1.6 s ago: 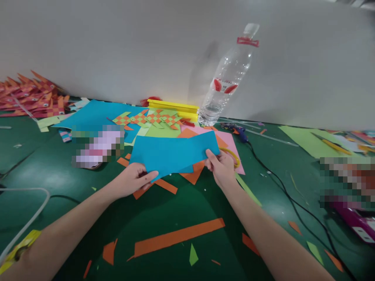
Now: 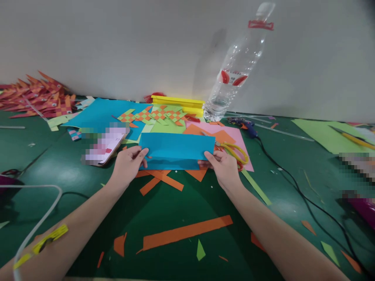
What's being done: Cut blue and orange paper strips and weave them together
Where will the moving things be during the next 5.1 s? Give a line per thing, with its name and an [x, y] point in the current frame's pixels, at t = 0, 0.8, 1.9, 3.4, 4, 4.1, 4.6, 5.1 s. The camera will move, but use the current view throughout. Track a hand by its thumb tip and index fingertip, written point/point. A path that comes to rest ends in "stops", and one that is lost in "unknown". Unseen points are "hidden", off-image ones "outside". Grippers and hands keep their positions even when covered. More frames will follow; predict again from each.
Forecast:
wide blue paper strip: [177, 147] [167, 147] [142, 150] [151, 147] [164, 147] [168, 146] [163, 155] [166, 160]
left hand: [149, 150]/[144, 162] [153, 157]/[153, 169] [173, 168]/[168, 192] [150, 154]/[152, 175] [157, 153]/[156, 176] [151, 150]/[151, 173] [122, 144]/[126, 135] [167, 169]/[172, 159]
right hand: [204, 151]/[205, 157] [198, 159]/[199, 167] [179, 167]/[185, 173] [190, 165]/[185, 169] [194, 152]/[200, 170] [195, 151]/[200, 168] [191, 151]/[203, 164] [224, 151]/[228, 150]

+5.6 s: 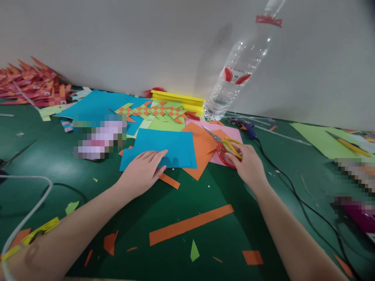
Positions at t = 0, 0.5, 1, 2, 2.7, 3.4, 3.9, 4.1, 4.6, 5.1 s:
wide blue paper strip: [158, 160] [151, 163] stops
scissors with red and yellow handles: [224, 145] [234, 147] [221, 168] [219, 168] [217, 170] [210, 173] [210, 174] [205, 175] [202, 175] [199, 175]
left hand: [165, 165]/[168, 152] [166, 167]/[170, 154] [164, 163]/[165, 151] [160, 161]/[166, 151] [168, 169]/[169, 149] [167, 166]/[172, 155] [159, 165]/[174, 159] stops
right hand: [228, 152]/[230, 145] [226, 158]/[231, 143] [225, 180]/[220, 163] [225, 177]/[219, 164] [226, 180]/[217, 164] [220, 182]/[211, 166] [217, 182]/[210, 169] [213, 184]/[207, 169] [210, 185]/[205, 170] [207, 184]/[202, 171]

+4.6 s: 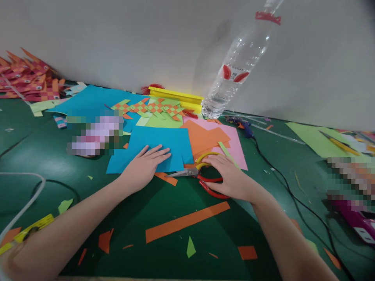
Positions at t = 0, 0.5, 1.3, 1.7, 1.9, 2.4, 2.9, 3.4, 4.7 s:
wide blue paper strip: [147, 161] [147, 161] [153, 166] [154, 165] stops
scissors with red and yellow handles: [199, 173] [196, 172] [202, 174] [197, 173] [200, 173] [195, 176] [210, 166] [222, 166] [223, 159]
left hand: [153, 163]/[170, 156] [153, 163]/[170, 156] [157, 160]/[171, 157] [158, 163]/[172, 160] [157, 162]/[172, 160] [156, 162]/[172, 160] [154, 151]/[164, 145] [149, 150]/[157, 143] [149, 153]/[159, 151]
right hand: [207, 182]/[202, 167] [204, 182]/[199, 168] [210, 183]/[203, 167] [207, 181]/[200, 165] [207, 181]/[200, 167] [203, 184]/[197, 171] [216, 179]/[210, 161] [229, 176]/[223, 163] [227, 170]/[225, 155]

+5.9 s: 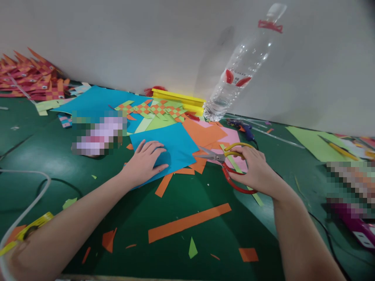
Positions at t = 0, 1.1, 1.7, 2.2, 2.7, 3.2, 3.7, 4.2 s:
wide blue paper strip: [160, 165] [167, 167] [168, 169] [170, 169] [169, 169] [169, 170] [168, 168] [168, 166]
scissors with red and yellow handles: [224, 158] [201, 175] [207, 174] [203, 173] [201, 177] [198, 178] [195, 178] [191, 177]
left hand: [167, 164]/[166, 153] [165, 156]/[170, 145] [168, 172]/[177, 167] [165, 171]/[179, 167] [162, 169]/[178, 167] [163, 169]/[178, 168] [162, 163]/[176, 156] [160, 159]/[167, 156]
right hand: [229, 170]/[229, 153] [209, 184]/[204, 167] [215, 184]/[209, 169] [213, 183]/[204, 168] [209, 185]/[203, 170] [205, 187]/[200, 172] [201, 187]/[198, 171] [197, 186]/[194, 171]

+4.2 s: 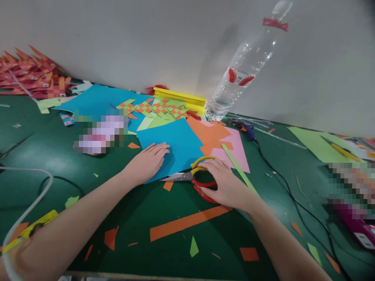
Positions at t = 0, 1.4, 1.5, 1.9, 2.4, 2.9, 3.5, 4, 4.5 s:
wide blue paper strip: [169, 165] [171, 164] [171, 164] [171, 165] [171, 165] [170, 164] [171, 161] [170, 157] [173, 156]
scissors with red and yellow handles: [193, 176] [188, 176] [189, 178] [186, 179] [183, 182] [181, 188] [226, 150] stops
left hand: [162, 158]/[169, 155] [163, 161]/[175, 161] [163, 160]/[175, 160] [162, 160]/[174, 160] [163, 160]/[174, 160] [162, 160]/[175, 161] [168, 171]/[172, 155] [162, 164]/[167, 166] [162, 157]/[161, 157]
right hand: [199, 185]/[196, 170] [195, 187]/[191, 172] [195, 188]/[191, 172] [192, 189]/[188, 174] [189, 193]/[186, 176] [191, 196]/[183, 180] [225, 158]/[231, 147] [219, 159]/[217, 148] [226, 154]/[228, 141]

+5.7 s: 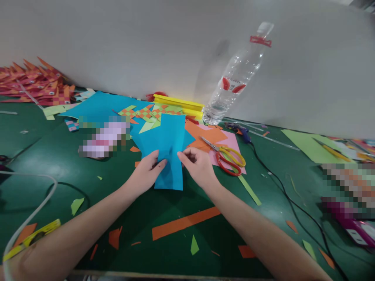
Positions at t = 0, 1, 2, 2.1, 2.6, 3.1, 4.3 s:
wide blue paper strip: [171, 152] [173, 155] [189, 141] [189, 141] [201, 143] [204, 142] [194, 147]
left hand: [167, 160]/[159, 165] [172, 164]/[161, 141] [172, 167]/[162, 181] [172, 167]/[162, 181] [173, 167]/[165, 180] [174, 167]/[166, 179] [175, 171]/[159, 174]
right hand: [178, 154]/[181, 162] [176, 160]/[174, 154] [180, 156]/[181, 153] [176, 160]/[176, 156] [177, 158]/[180, 160] [178, 158]/[180, 160] [194, 143]/[193, 143]

